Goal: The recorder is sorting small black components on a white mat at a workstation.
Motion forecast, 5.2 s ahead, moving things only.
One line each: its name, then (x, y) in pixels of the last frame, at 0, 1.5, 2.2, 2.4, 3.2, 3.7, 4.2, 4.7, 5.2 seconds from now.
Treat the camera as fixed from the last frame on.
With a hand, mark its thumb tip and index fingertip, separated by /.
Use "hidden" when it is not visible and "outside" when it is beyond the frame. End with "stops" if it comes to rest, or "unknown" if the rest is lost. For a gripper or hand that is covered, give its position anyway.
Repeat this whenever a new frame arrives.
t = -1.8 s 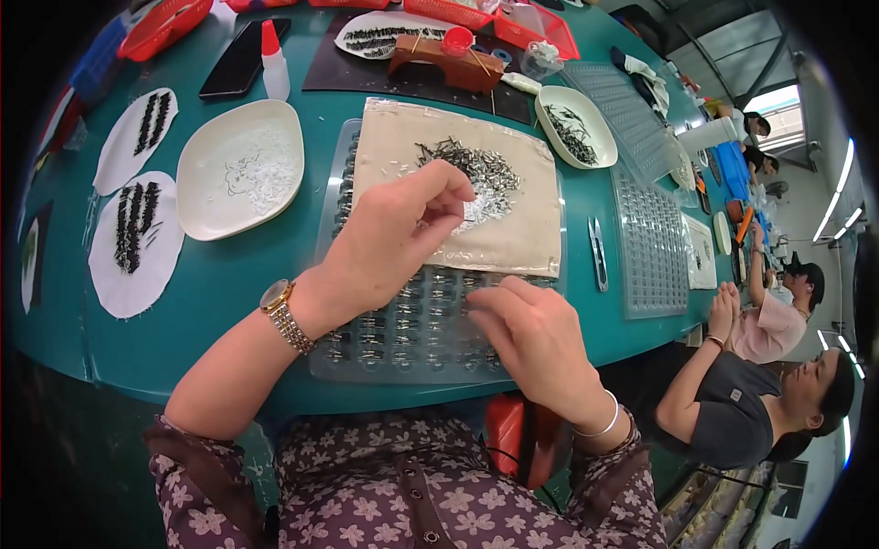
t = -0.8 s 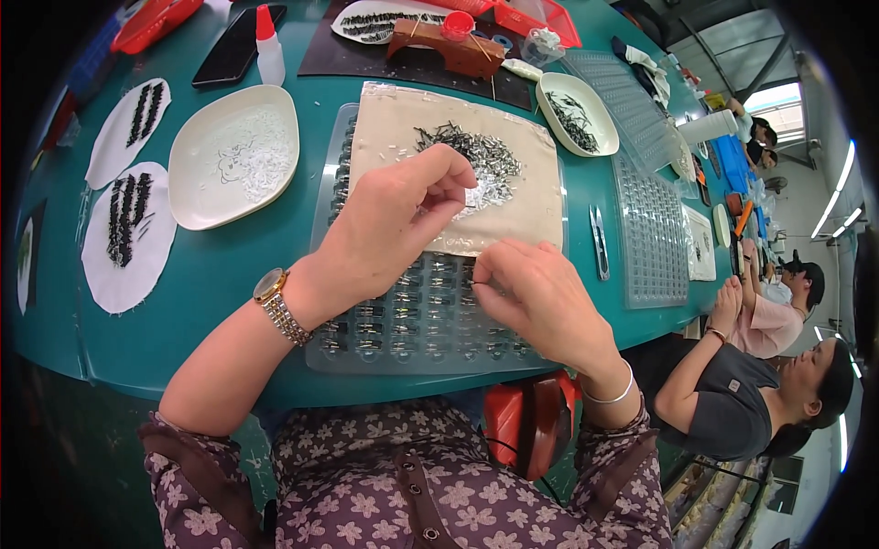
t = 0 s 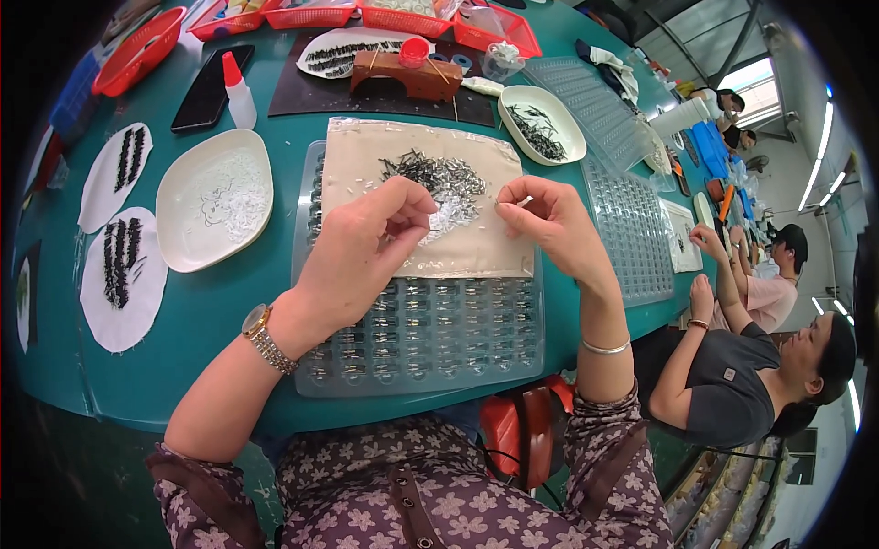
small black and white component: (435, 218) (440, 221) (441, 220) (442, 220) (443, 200) (437, 199) (441, 200) (459, 207) (439, 212)
left hand: (417, 235)/(427, 215) (419, 237)/(429, 217) (422, 237)/(433, 216) (424, 236)/(437, 214) (418, 223)/(430, 195) (423, 224)/(425, 182) (431, 223)/(428, 177) (442, 222)/(434, 167) (427, 227)/(428, 180)
right hand: (502, 215)/(501, 215) (472, 304)/(469, 296) (470, 319)/(464, 309) (475, 310)/(469, 301) (461, 195)/(459, 185) (454, 202)/(449, 196) (453, 209)/(447, 204) (478, 206)/(474, 192) (501, 193)/(498, 186)

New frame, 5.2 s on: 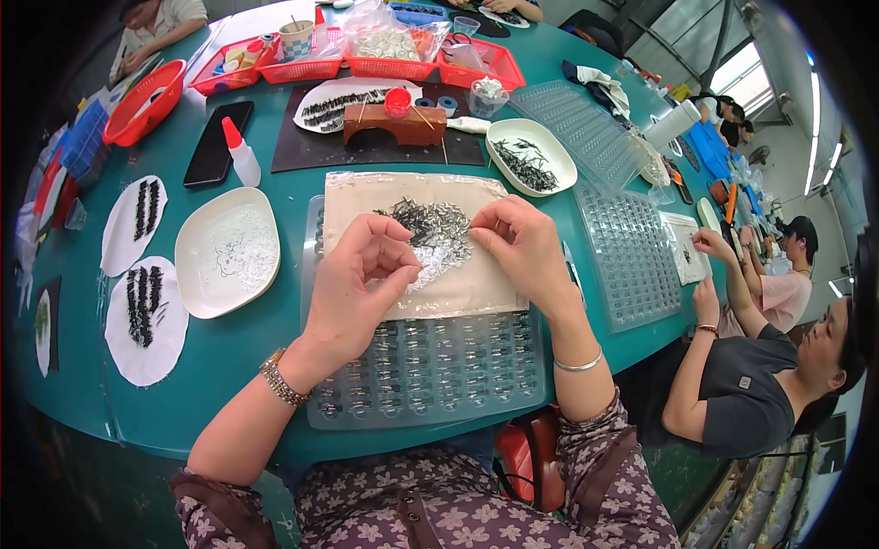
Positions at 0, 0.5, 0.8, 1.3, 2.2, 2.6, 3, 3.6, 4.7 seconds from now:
small black and white component: (419, 262) (421, 266) (422, 268) (420, 267) (431, 276) (493, 248) (467, 266) (426, 307) hidden
right hand: (482, 235)/(479, 228) (474, 238)/(471, 228) (445, 262)/(437, 254) (433, 271)/(425, 265) (443, 284)/(438, 279) (507, 257)/(509, 250) (476, 280)/(474, 269) (439, 320)/(437, 316) (397, 412)/(391, 411)

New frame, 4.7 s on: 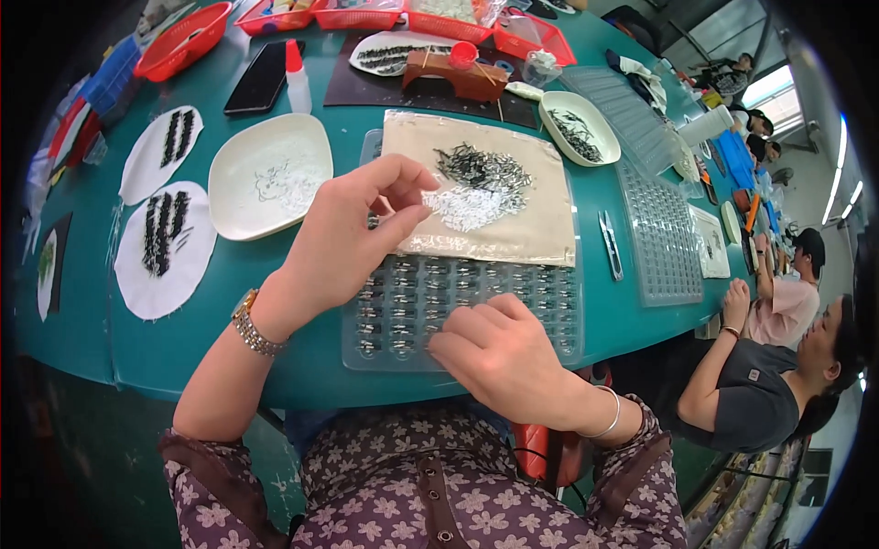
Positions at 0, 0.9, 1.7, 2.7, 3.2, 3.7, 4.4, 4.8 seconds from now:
small black and white component: hidden hidden (530, 177) (524, 187) (520, 190) (509, 190) (499, 198) (508, 200)
tiny silver metal sleeve: hidden hidden hidden hidden hidden (548, 181) (536, 187) (517, 201)
left hand: (417, 219)/(432, 193) (493, 164)/(495, 161) (517, 191)/(526, 182) (515, 197)/(523, 196) (512, 199)/(521, 200) (495, 199)/(503, 192) (481, 208)/(487, 201) (482, 206)/(492, 203)
right hand: (450, 343)/(445, 340) (557, 228)/(555, 222) (560, 201)/(559, 194) (535, 184)/(525, 183) (526, 186)/(516, 183) (552, 192)/(549, 185) (545, 196)/(542, 190) (525, 211)/(525, 198)

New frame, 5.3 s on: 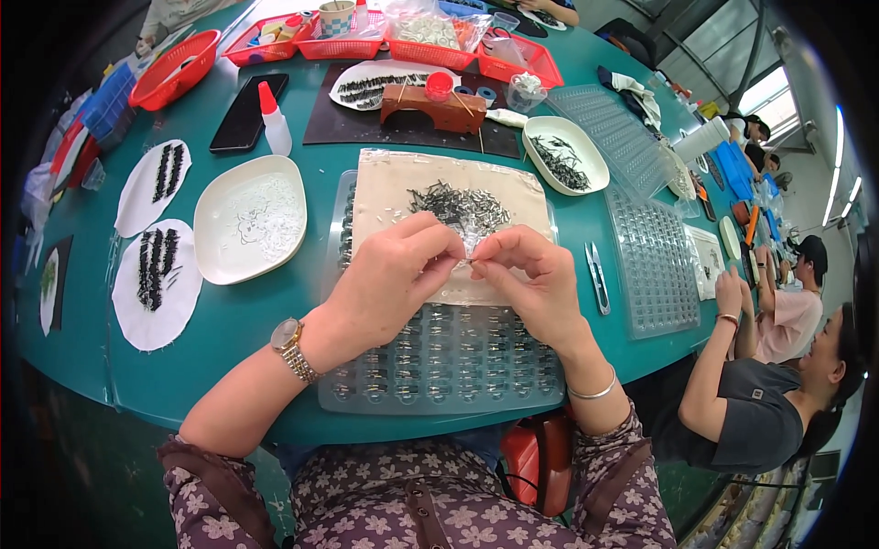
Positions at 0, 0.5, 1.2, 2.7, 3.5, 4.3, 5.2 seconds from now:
small black and white component: (467, 259) (467, 261) (432, 334) (462, 275) hidden hidden hidden
left hand: (440, 265)/(451, 261) (438, 268)/(449, 262) (409, 348)/(402, 340) (444, 295)/(457, 276) (376, 389)/(378, 383) (391, 322)/(394, 315) (458, 214)/(457, 211)
right hand: (479, 271)/(478, 257) (482, 274)/(478, 260) (450, 340)/(450, 339) (469, 292)/(465, 283) (444, 371)/(440, 367) (449, 373)/(443, 366) (526, 262)/(520, 256)

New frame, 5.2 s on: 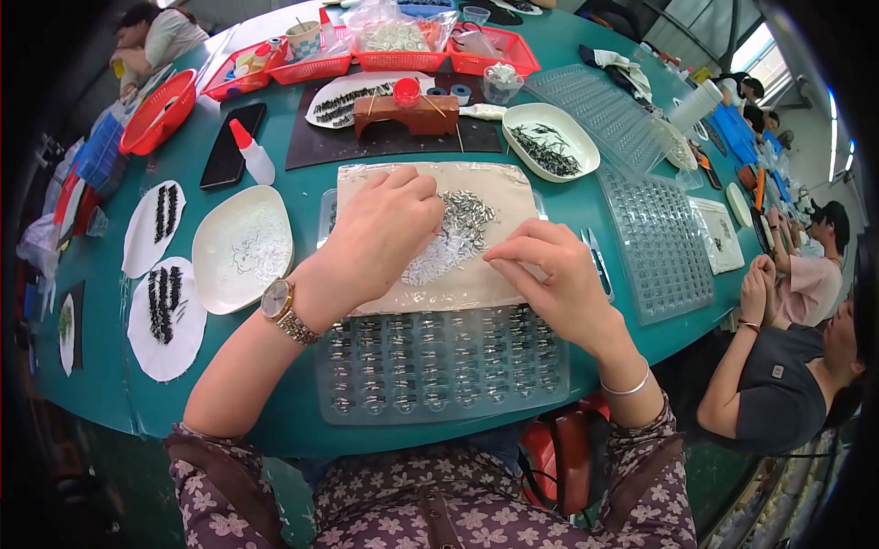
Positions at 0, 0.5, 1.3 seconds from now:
left hand: (426, 227)/(423, 225) (436, 262)/(439, 255) (444, 223)/(448, 219)
right hand: (500, 268)/(492, 263) (470, 262)/(474, 260) (484, 259)/(483, 255)

